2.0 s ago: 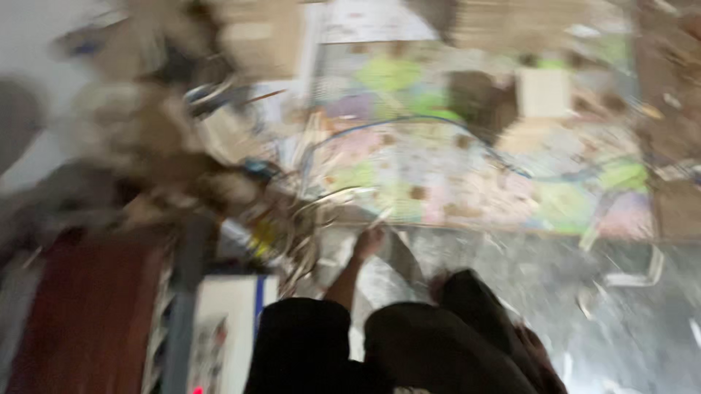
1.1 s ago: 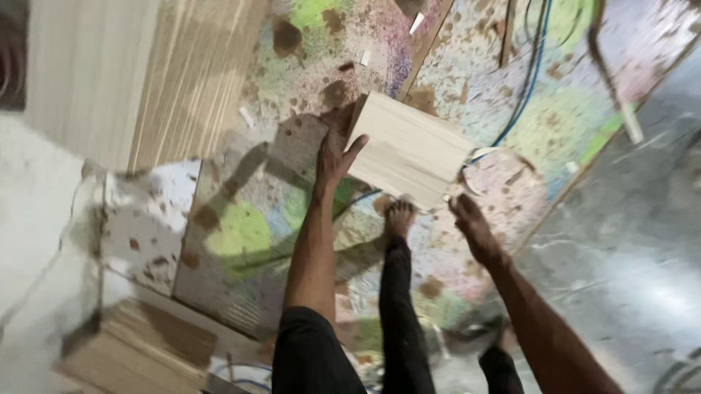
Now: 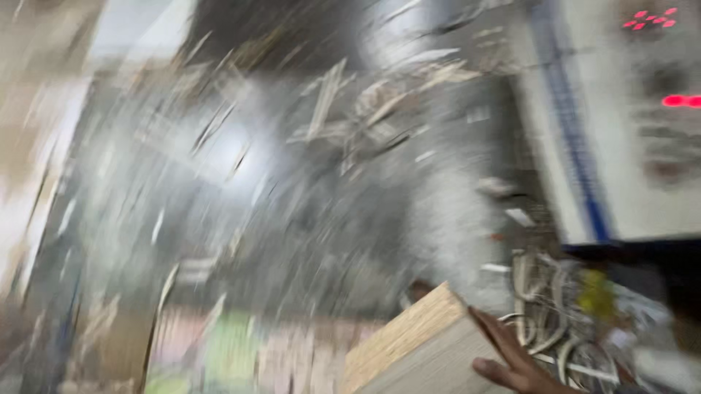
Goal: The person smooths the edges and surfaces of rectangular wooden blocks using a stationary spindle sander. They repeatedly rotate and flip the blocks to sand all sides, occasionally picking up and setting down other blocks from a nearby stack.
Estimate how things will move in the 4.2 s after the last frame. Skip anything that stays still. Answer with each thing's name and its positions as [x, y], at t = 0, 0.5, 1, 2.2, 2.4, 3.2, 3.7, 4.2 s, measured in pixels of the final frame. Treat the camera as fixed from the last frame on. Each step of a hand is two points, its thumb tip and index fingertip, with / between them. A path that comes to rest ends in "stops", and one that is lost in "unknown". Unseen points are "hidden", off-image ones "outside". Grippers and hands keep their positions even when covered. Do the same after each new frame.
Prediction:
stack of light wooden blocks: [422, 352] [205, 317] [1, 184] outside stops
light rectangular wooden block: hidden hidden hidden outside [43, 110] [122, 130] [103, 115] [111, 121]
left hand: [328, 322]/[326, 310] [193, 367]/[200, 351] outside outside outside/[4, 108] [89, 140]/[84, 131] [82, 128]/[76, 121] [50, 91]/[46, 84]
right hand: [481, 358]/[474, 317] [294, 250]/[297, 234] [91, 139]/[111, 143] outside/[9, 16] [58, 89]/[103, 66] [137, 162]/[140, 132] [118, 150]/[128, 124] [131, 149]/[128, 114]

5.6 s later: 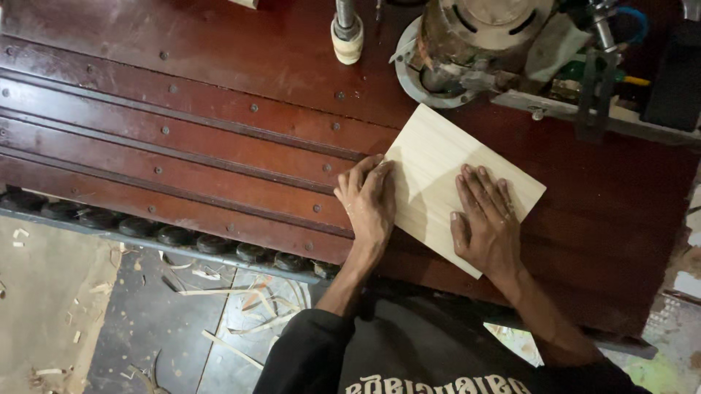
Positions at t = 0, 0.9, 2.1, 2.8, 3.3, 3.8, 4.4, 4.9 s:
light rectangular wooden block: [460, 188] [310, 124] [453, 251] [487, 299] [471, 268] [412, 182] [408, 211] [421, 208]
left hand: [389, 179]/[388, 164] [241, 128]/[232, 124] outside/[623, 266] [379, 220]/[363, 160] [396, 208]/[382, 151] outside [560, 267]/[539, 184] [490, 247]/[444, 114]
right hand: [457, 212]/[460, 177] [323, 135]/[308, 109] [435, 264]/[439, 219] [492, 274]/[542, 182] [532, 300]/[581, 211] [457, 205]/[479, 177] [452, 221]/[460, 206] [468, 235]/[476, 219]

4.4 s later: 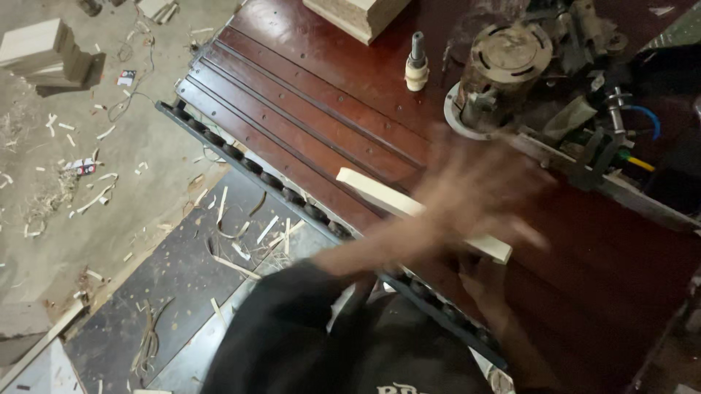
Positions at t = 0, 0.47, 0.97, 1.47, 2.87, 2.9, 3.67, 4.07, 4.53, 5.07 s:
light rectangular wooden block: [422, 219] [432, 215] [411, 184] [420, 218] [415, 206] [415, 205] [404, 199] [398, 160] [402, 168] [448, 195]
left hand: [505, 235]/[509, 178] [433, 125]/[436, 65] [584, 286]/[630, 215] [526, 230]/[546, 155] [551, 260]/[560, 192] [551, 268]/[567, 198] [337, 191]/[312, 162] [351, 188]/[341, 147] [357, 184]/[351, 143] [396, 208]/[392, 168]
right hand: [455, 240]/[466, 232] [463, 252]/[474, 243] [450, 233]/[463, 229] [452, 243]/[465, 232] [447, 244]/[461, 228] [447, 243]/[462, 228] [426, 193]/[453, 161] [376, 218]/[391, 173] [396, 194]/[411, 156] [441, 218]/[458, 189]

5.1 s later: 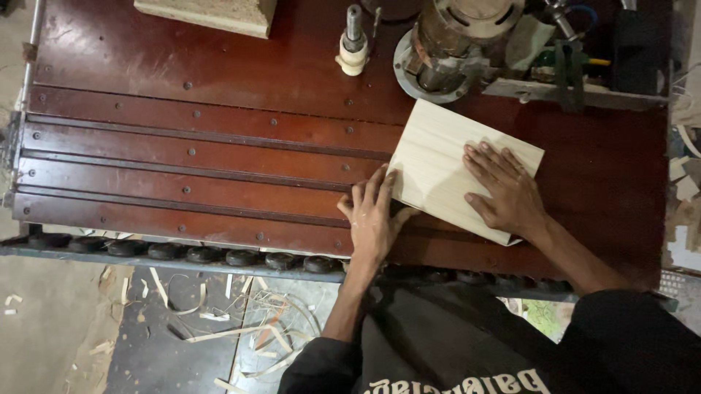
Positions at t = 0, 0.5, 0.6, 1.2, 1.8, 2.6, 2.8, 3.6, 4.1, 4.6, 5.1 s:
light rectangular wooden block: [464, 171] [386, 131] [377, 124] [308, 143] [411, 254] [494, 227] [538, 261] [485, 207] [430, 195] [440, 201] [404, 195]
left hand: [415, 209]/[391, 171] [341, 178]/[315, 139] [333, 174]/[307, 135] [312, 215]/[265, 202] [363, 278]/[324, 262] [487, 203]/[442, 116] [440, 171]/[418, 109] [476, 149]/[443, 100] outside [535, 165]/[478, 118] outside
right hand: [466, 195]/[467, 157] [391, 151]/[385, 119] [382, 145]/[376, 114] [331, 160]/[304, 137] [458, 238]/[448, 200] [498, 247]/[494, 190] [540, 275]/[584, 163] [524, 227]/[535, 165] [492, 197]/[496, 165] [463, 208]/[459, 197] [472, 201]/[470, 189]

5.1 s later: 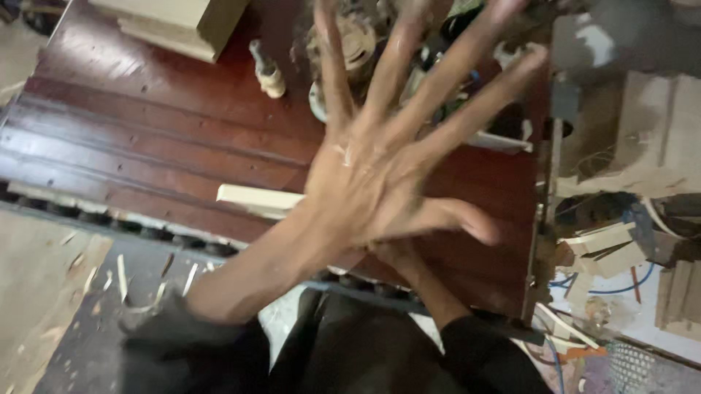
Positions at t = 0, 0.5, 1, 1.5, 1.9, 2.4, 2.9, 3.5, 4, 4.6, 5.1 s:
light rectangular wooden block: [298, 206] [346, 218] [329, 199] [311, 191] [328, 188] [303, 175] [190, 192] [45, 136] [35, 145] stops
left hand: [466, 227]/[474, 134] [289, 167]/[249, 113] [283, 128]/[280, 70] [410, 229]/[401, 169] [228, 113]/[222, 66] [391, 206]/[377, 136] [139, 245]/[150, 238] [29, 130]/outside [79, 14]/[59, 28] [64, 19]/[97, 44] outside/[124, 4]
right hand: [360, 219]/[361, 209] [364, 237]/[365, 225] [356, 225]/[357, 212] [353, 225]/[356, 212] [358, 220]/[360, 205] [350, 211]/[356, 203] [230, 155]/[232, 143] [182, 147]/[193, 142] [188, 146]/[192, 137] [185, 156]/[189, 145] [193, 158]/[198, 148]

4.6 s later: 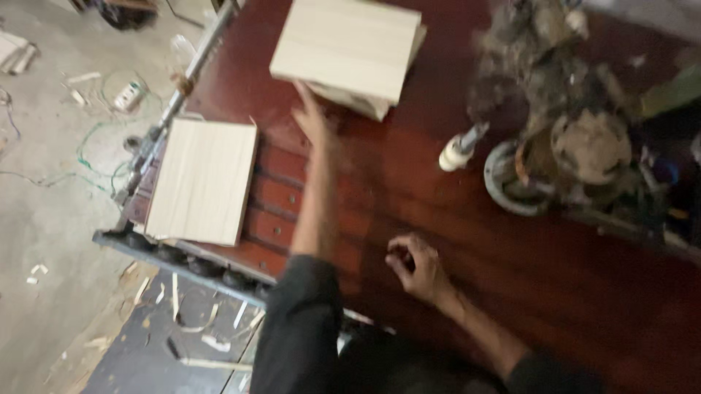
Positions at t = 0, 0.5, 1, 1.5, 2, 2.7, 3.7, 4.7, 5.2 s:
light rectangular wooden block: [346, 46] [363, 24] [351, 100] [468, 314] [507, 304] [543, 331] [416, 233] outside outside
left hand: [299, 71]/[300, 88] [367, 27]/[335, 51] [336, 120]/[327, 118] [413, 341]/[392, 315] [439, 332]/[435, 286] [472, 353]/[469, 315] [372, 279]/[356, 246] outside outside/[531, 300]
right hand: [390, 254]/[395, 240] [396, 256]/[403, 245] [410, 271]/[415, 254] [476, 371]/[523, 322] [470, 356]/[490, 297] [522, 378]/[534, 329] [420, 258]/[413, 231] outside/[531, 373] outside/[531, 356]

